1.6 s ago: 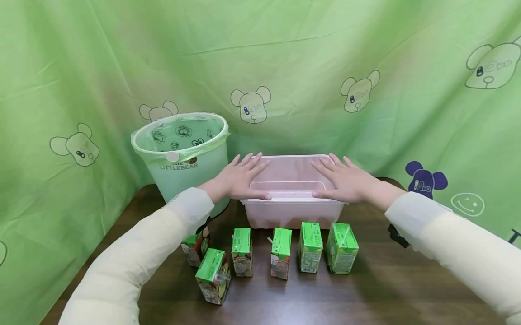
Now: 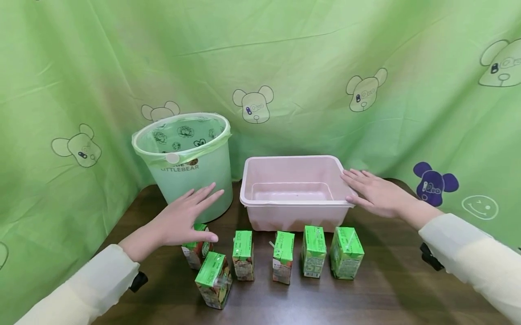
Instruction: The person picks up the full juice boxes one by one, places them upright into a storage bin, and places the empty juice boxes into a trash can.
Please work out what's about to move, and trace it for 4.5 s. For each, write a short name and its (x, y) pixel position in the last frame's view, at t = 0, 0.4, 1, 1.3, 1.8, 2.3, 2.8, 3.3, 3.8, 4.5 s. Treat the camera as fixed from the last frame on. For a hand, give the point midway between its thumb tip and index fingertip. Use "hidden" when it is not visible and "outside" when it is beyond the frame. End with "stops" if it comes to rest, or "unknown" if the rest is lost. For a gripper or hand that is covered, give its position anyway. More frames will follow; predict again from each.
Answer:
green-topped juice box: (196, 249) (196, 249) (196, 249) (196, 249) (197, 245) (196, 245) (196, 238) (196, 219) (207, 201) (255, 166)
left hand: (235, 213) (221, 221) (213, 227) (214, 234) (218, 238) (217, 240) (216, 234) (216, 214) (227, 196) (274, 160)

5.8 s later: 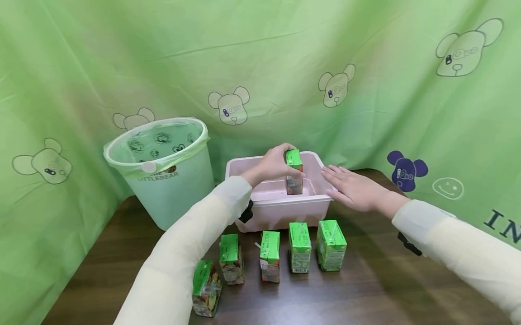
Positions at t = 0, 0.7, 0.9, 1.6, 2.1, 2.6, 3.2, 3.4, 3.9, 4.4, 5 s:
green-topped juice box: (294, 172) (300, 175) (302, 177) (307, 180) (307, 182) (306, 185) (304, 186) stops
left hand: (314, 163) (318, 169) (322, 173) (326, 179) (328, 180) (324, 185) (324, 185) (324, 183) (322, 174) (311, 165) (275, 171)

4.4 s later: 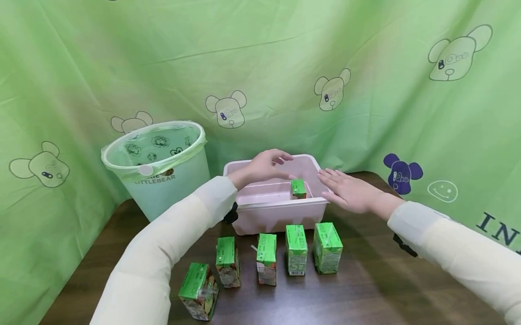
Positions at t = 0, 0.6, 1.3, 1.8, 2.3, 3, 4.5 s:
green-topped juice box: (199, 291) (199, 291) (199, 291) (199, 291) (199, 291) (188, 282) (183, 268)
left hand: (307, 168) (272, 173) (226, 208) (211, 247) (212, 271) (211, 281) (207, 260)

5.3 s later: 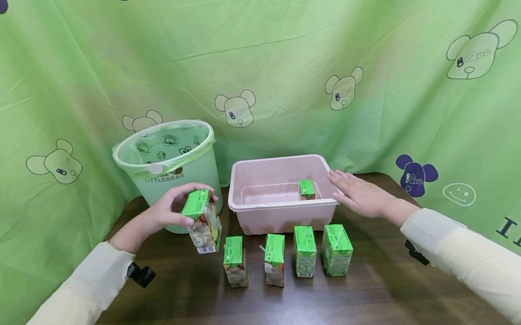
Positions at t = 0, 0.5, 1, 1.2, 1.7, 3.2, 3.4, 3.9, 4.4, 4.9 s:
green-topped juice box: (202, 221) (225, 192) (253, 175) (263, 174) (277, 175) (286, 185) (286, 186) (287, 188) stops
left hand: (218, 207) (242, 176) (270, 160) (280, 159) (295, 161) (304, 177) (304, 179) (305, 183) (306, 187) (307, 188)

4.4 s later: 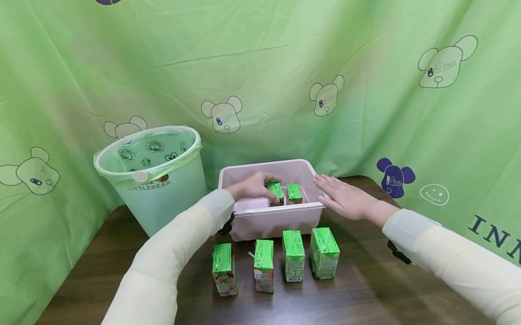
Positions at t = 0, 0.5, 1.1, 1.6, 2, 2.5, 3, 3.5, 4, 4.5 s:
left hand: (293, 190) (294, 192) (295, 194) (294, 195) (295, 195) (293, 186) (286, 179) (275, 179) (261, 186) (250, 199)

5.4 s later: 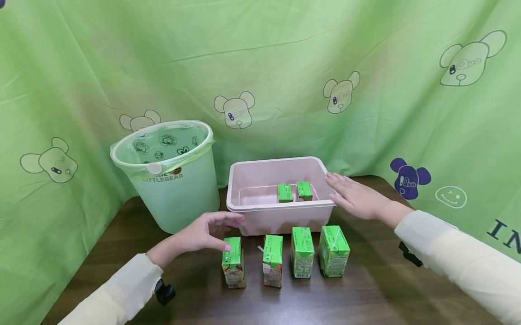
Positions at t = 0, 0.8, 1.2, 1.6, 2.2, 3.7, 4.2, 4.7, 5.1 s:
green-topped juice box: (233, 263) (233, 263) (233, 262) (233, 262) (232, 262) (230, 213) (239, 187) (247, 170) (255, 171)
left hand: (251, 232) (254, 253) (256, 255) (256, 255) (255, 254) (252, 204) (259, 177) (268, 158) (276, 158)

